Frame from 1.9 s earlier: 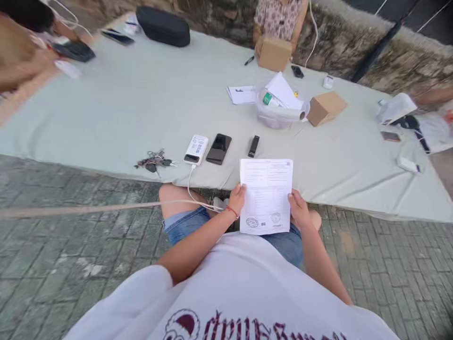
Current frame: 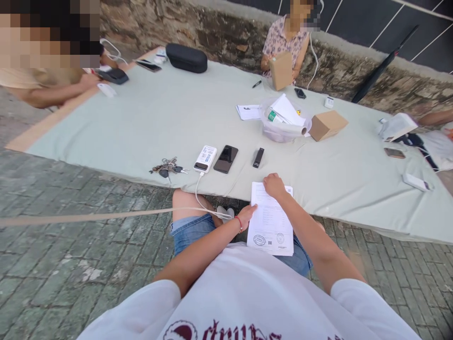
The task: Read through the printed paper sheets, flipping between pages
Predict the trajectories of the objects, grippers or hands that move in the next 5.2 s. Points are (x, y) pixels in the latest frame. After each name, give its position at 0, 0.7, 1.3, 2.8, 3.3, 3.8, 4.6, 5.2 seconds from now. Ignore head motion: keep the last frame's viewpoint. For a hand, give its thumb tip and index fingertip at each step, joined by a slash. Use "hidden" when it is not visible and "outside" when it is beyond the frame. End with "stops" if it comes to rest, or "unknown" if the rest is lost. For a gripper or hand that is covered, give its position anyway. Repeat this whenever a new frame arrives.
right hand: (265, 182)/(263, 184) (266, 181)/(263, 185) (264, 181)/(261, 185) (263, 185)/(251, 182) (263, 182)/(256, 179) (263, 185)/(254, 179) (287, 186)/(283, 187) (287, 195)/(284, 197)

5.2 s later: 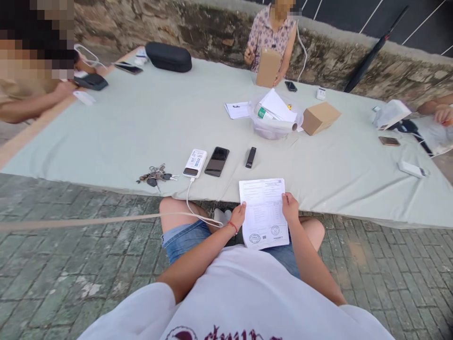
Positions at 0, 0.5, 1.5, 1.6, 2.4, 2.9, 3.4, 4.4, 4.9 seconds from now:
stack of printed paper sheets: (263, 213) (262, 211) (268, 174) (267, 172) (263, 208) (266, 207) (265, 203) (275, 176) (270, 193)
left hand: (246, 201)/(251, 210) (246, 199)/(251, 201) (242, 179)/(245, 177) (241, 180)/(244, 178) (245, 203)/(244, 205) (248, 205)/(250, 204) (241, 188)/(243, 190) (248, 173)/(251, 172) (243, 178)/(245, 182)
right hand: (283, 194)/(280, 196) (282, 194)/(275, 195) (289, 177)/(282, 173) (292, 177)/(286, 175) (281, 206)/(277, 204) (286, 205)/(283, 208) (288, 205)/(284, 206) (290, 182)/(285, 177) (293, 195)/(289, 196)

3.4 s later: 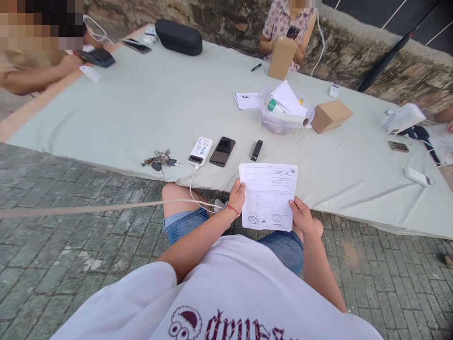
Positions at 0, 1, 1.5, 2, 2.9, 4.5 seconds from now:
stack of printed paper sheets: (268, 196) (281, 170) (274, 187) (271, 196) (271, 202) (269, 203)
left hand: (245, 180)/(247, 182) (254, 165)/(256, 165) (248, 169)/(250, 174) (252, 177)/(251, 180) (253, 168)/(256, 175) (249, 173)/(250, 180)
right hand: (290, 200)/(286, 201) (295, 178)/(290, 173) (296, 190)/(292, 192) unknown

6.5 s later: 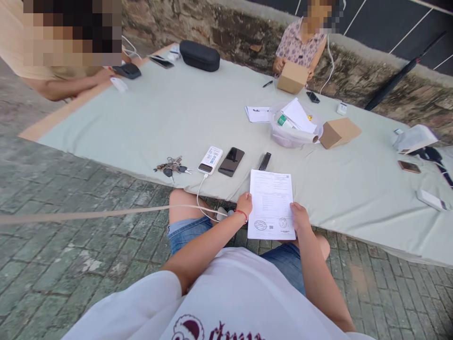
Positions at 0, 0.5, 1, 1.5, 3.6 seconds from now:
stack of printed paper sheets: (271, 204) (271, 202) (274, 204) (278, 211) hidden
left hand: (250, 194)/(253, 200) (250, 192)/(253, 197) (251, 186)/(253, 190) (255, 182)/(258, 187) unknown

